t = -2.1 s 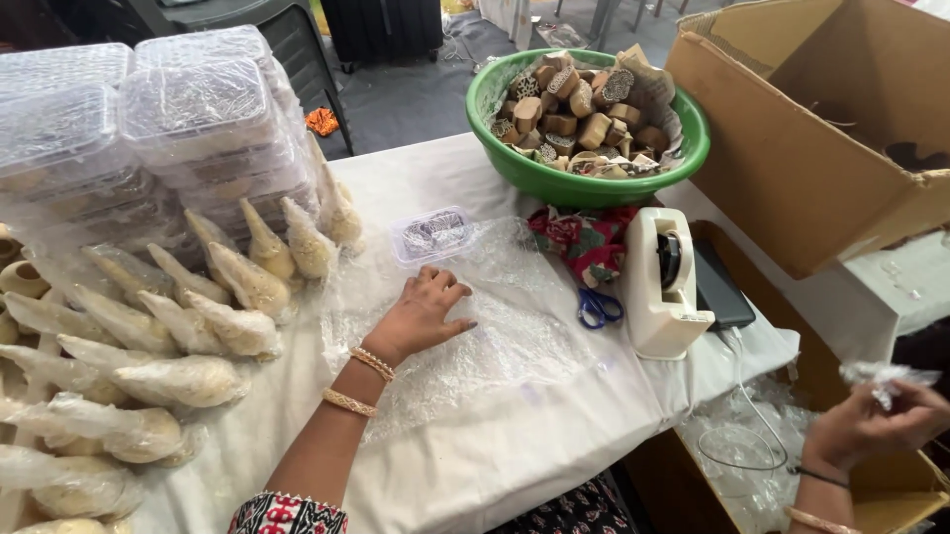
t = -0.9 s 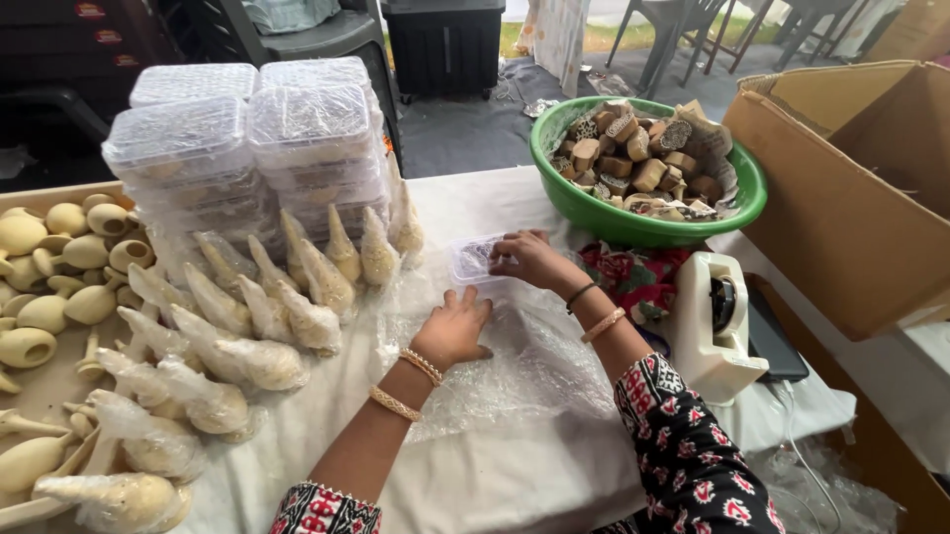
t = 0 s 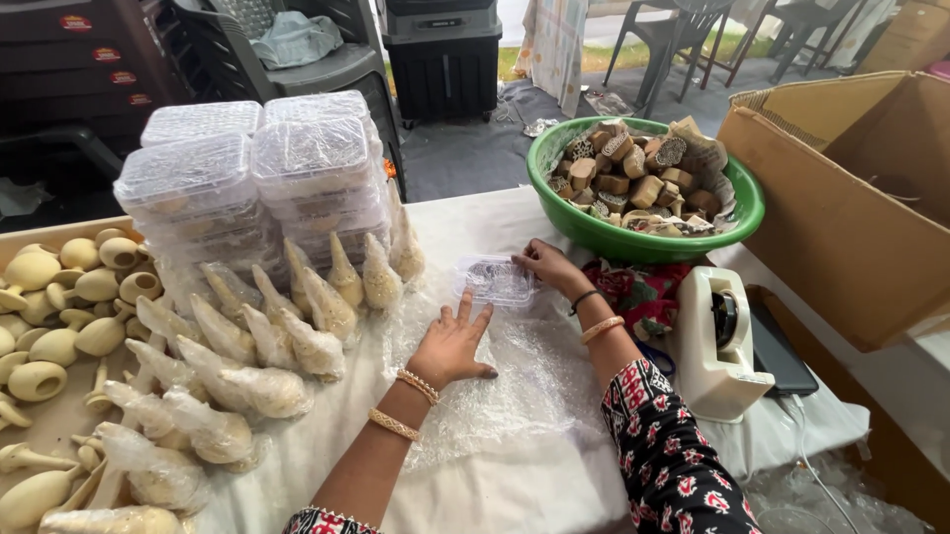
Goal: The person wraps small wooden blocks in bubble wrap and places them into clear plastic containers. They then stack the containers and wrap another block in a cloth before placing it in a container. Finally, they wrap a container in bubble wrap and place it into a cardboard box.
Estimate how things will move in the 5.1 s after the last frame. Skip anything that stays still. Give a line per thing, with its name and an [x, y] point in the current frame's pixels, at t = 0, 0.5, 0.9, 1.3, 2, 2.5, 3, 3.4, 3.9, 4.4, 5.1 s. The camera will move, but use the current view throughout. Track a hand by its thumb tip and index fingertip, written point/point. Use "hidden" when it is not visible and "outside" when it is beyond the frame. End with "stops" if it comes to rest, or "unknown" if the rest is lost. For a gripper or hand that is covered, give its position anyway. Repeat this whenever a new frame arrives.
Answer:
clear plastic wrap sheet: [502, 366] [511, 372] [503, 386] [515, 397] [524, 374] [518, 381] [515, 360] [513, 373] [504, 379] [521, 385] [507, 383]
left hand: [495, 378]/[490, 303] [501, 371]/[487, 304] [498, 338]/[497, 305] [506, 301]/[502, 287] [470, 285]/[465, 280] [433, 309]/[438, 300] [427, 310]/[434, 302] [413, 315]/[423, 307] [398, 329]/[423, 316] [427, 323]/[433, 318] [398, 345]/[417, 328]
right hand: [512, 258]/[524, 260] [523, 244]/[529, 240] [543, 453]/[539, 425] [596, 425]/[587, 421] [615, 378]/[625, 351] [613, 323]/[618, 290] [597, 300]/[593, 289] [593, 309]/[597, 301] [599, 314]/[599, 302] [595, 316]/[595, 302] [589, 311]/[582, 297]

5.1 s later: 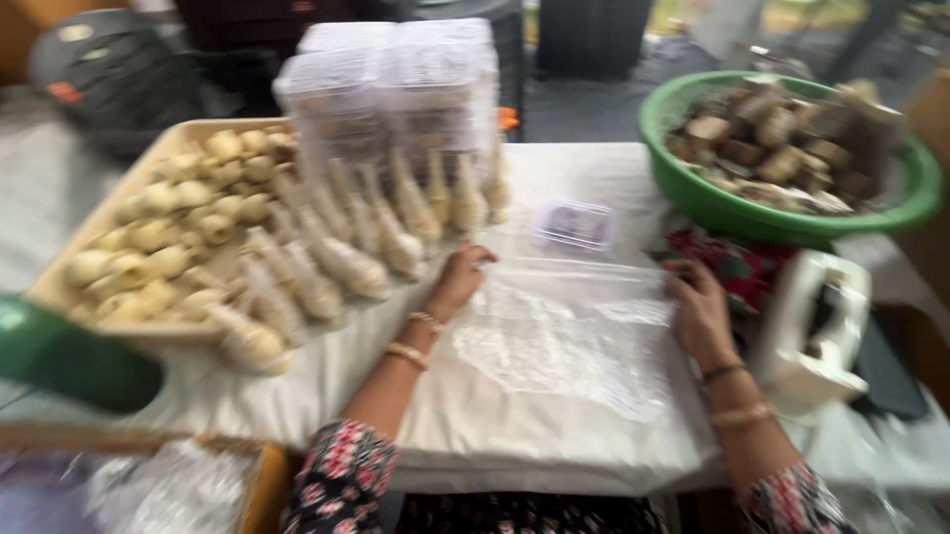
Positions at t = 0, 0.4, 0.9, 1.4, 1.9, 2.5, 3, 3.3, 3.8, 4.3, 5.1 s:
clear plastic wrap sheet: [567, 332] [570, 337] [572, 339] [570, 341] [577, 347] [581, 339] [575, 342] [574, 342] [562, 321] [560, 319] [558, 313]
left hand: [475, 274]/[495, 262] [513, 287]/[516, 271] [573, 344]/[589, 291] [573, 343]/[592, 300] [573, 346]/[593, 303] [645, 352]/[659, 297] [641, 353]/[654, 296] [640, 336]/[655, 299] [634, 296]/[641, 287] [627, 278]/[631, 273] [632, 285]/[639, 277]
right hand: [671, 283]/[667, 268] [669, 283]/[668, 266] [670, 293]/[665, 268] [662, 290]/[656, 274] [677, 287]/[678, 277] [667, 290]/[668, 284] [685, 285]/[682, 280] [672, 290]/[681, 276] [678, 282]/[685, 276] [655, 303]/[672, 271] [653, 316]/[665, 283]

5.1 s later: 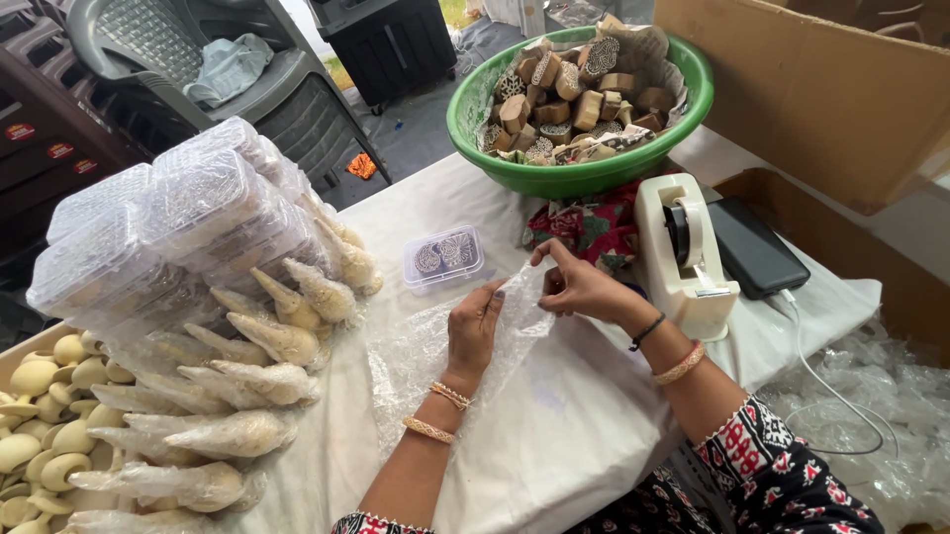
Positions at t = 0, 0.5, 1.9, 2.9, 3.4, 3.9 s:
clear plastic wrap sheet: [445, 359] [474, 359] [468, 365] stops
small clear plastic container with wooden blocks: [444, 257] [444, 257] [444, 257] [451, 253] [462, 230] [457, 230]
left hand: [501, 290]/[505, 277] [514, 300]/[523, 283] [422, 411]/[390, 374] [422, 441]/[401, 403] outside outside
right hand: [536, 306]/[532, 268] [568, 285]/[561, 282] [527, 283]/[515, 262] [465, 285]/[456, 242] [477, 267]/[474, 218] [472, 265]/[475, 217]

